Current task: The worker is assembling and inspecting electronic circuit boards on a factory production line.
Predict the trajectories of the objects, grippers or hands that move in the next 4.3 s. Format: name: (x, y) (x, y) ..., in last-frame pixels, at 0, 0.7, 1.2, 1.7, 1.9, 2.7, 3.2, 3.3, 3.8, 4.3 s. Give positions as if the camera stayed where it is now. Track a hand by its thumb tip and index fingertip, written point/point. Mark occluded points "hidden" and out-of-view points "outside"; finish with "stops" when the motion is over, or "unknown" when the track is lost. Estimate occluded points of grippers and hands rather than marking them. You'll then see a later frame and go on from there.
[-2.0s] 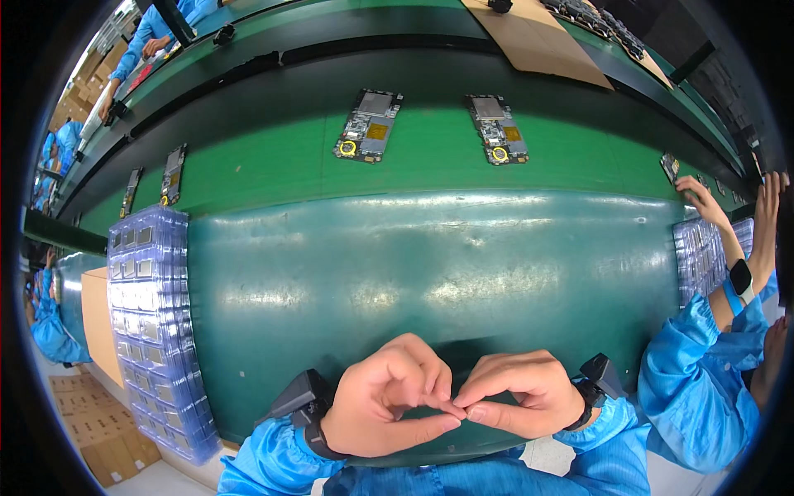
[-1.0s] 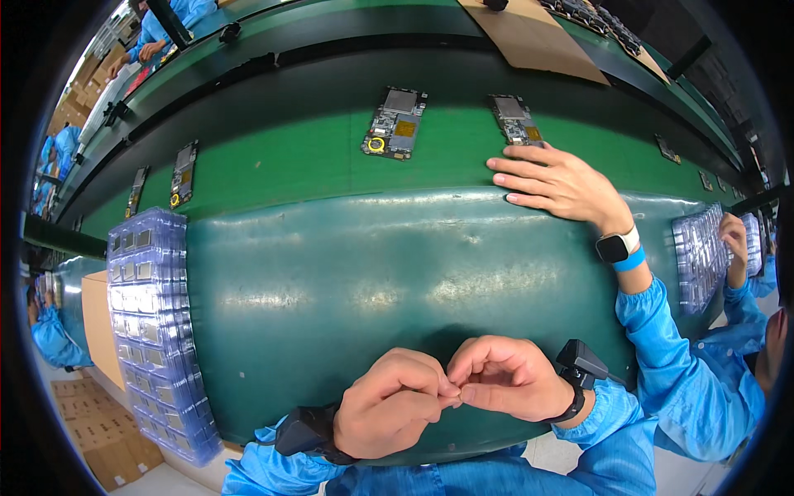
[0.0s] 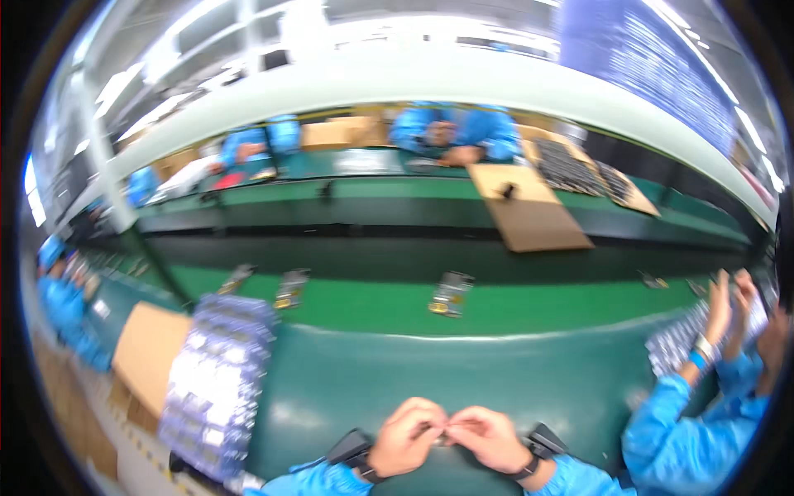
left hand: (443, 430)/(442, 423) (450, 426)/(447, 426) (444, 439)/(438, 434) (441, 441)/(435, 438) (445, 439)/(437, 439) (436, 382)/(439, 387) (438, 373)/(446, 381) (438, 371)/(447, 370) (404, 365)/(426, 351) (369, 354)/(398, 343)
right hand: (453, 430)/(446, 424) (454, 424)/(457, 420) (459, 450)/(458, 446) (466, 458)/(464, 454) (464, 452)/(463, 447) (456, 394)/(453, 399) (283, 377)/(270, 355) (277, 360)/(268, 338) (262, 312)/(264, 305) (265, 312)/(268, 306)

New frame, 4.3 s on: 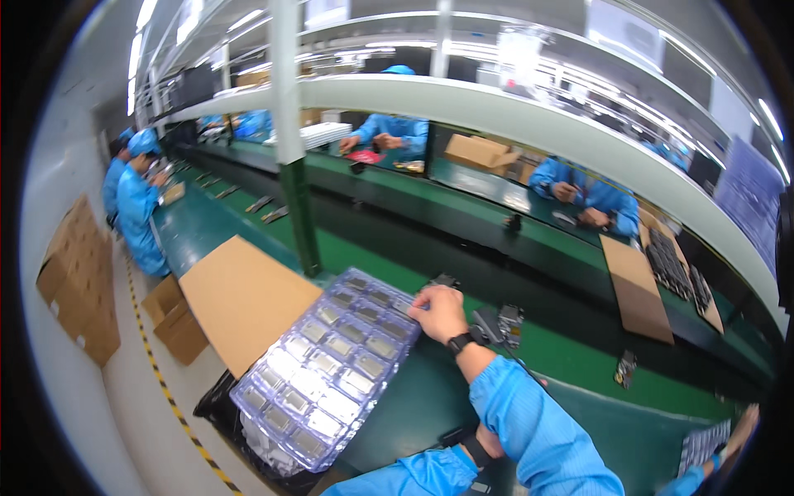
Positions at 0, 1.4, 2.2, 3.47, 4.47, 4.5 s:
circuit board with yellow ring: (510, 322) (510, 322) (559, 335) (575, 378) (576, 431) (576, 431)
metal shield cover: (413, 309) (547, 415) (555, 411) (570, 419) (561, 445) (561, 446)
left hand: (509, 390)/(539, 387) (513, 346)/(492, 325) (517, 347)/(516, 312) (517, 392)/(522, 369) (538, 448)/(555, 436) (539, 447)/(556, 436)
right hand: (412, 313)/(416, 308) (550, 423)/(556, 413) (558, 422)/(558, 414) (576, 428)/(577, 424) (559, 464)/(566, 452) (559, 464)/(566, 453)

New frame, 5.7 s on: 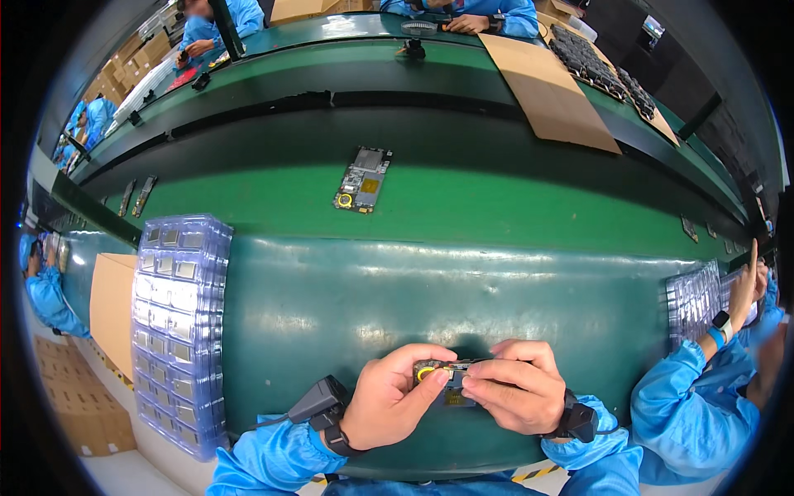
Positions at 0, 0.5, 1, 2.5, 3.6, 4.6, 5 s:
circuit board with yellow ring: (455, 379) (453, 379) (463, 369) (454, 396) (563, 201) stops
left hand: (442, 380)/(451, 356) (439, 374)/(446, 353) (443, 373)/(449, 357) (447, 377)/(455, 355) (440, 339)/(443, 324) (491, 321)/(489, 316) (486, 313)/(484, 310)
right hand: (474, 389)/(469, 383) (469, 390)/(466, 379) (474, 375)/(475, 353) (462, 387)/(464, 383) (513, 270)/(512, 247) (207, 252)/(189, 247) (220, 258)/(200, 255)

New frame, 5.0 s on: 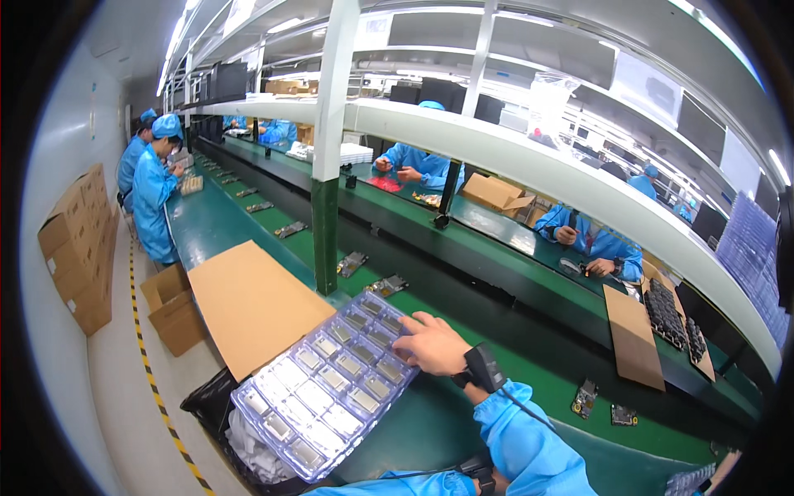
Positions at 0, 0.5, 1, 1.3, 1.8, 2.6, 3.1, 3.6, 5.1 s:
circuit board with yellow ring: (584, 398) (584, 398) (584, 398) (584, 398) (621, 400) (586, 461) (587, 462) (585, 463) (575, 471)
metal shield cover: hidden (477, 365) (571, 470) (565, 468) (565, 469) (547, 482) (553, 486) (551, 487) (546, 492)
left hand: (538, 482)/(536, 481) (534, 473)/(536, 470) (542, 458)/(544, 450) (581, 424)/(571, 407) (584, 410)/(582, 390) (538, 479)/(542, 473) (540, 483)/(547, 476) (540, 484)/(545, 476) (540, 489)/(540, 481)
right hand: (414, 360)/(398, 346) (491, 374)/(495, 366) (572, 464)/(574, 462) (561, 473)/(567, 462) (563, 476)/(567, 465) outside/(557, 486) outside/(562, 489) outside/(562, 490) outside/(555, 493)

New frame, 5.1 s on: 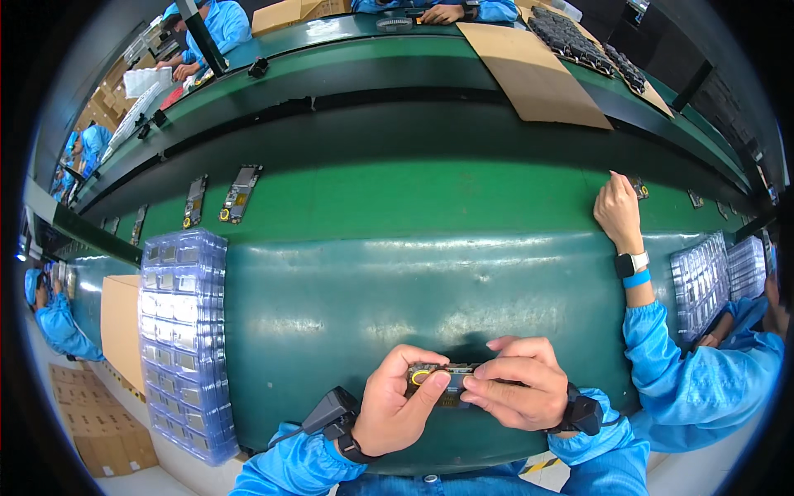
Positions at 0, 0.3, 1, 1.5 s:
left hand: (443, 379)/(440, 361) (443, 380)/(438, 365) (443, 368)/(438, 349) (445, 370)/(446, 343)
right hand: (470, 397)/(468, 384) (474, 393)/(471, 381) (469, 379)/(468, 361) (469, 369)/(464, 359)

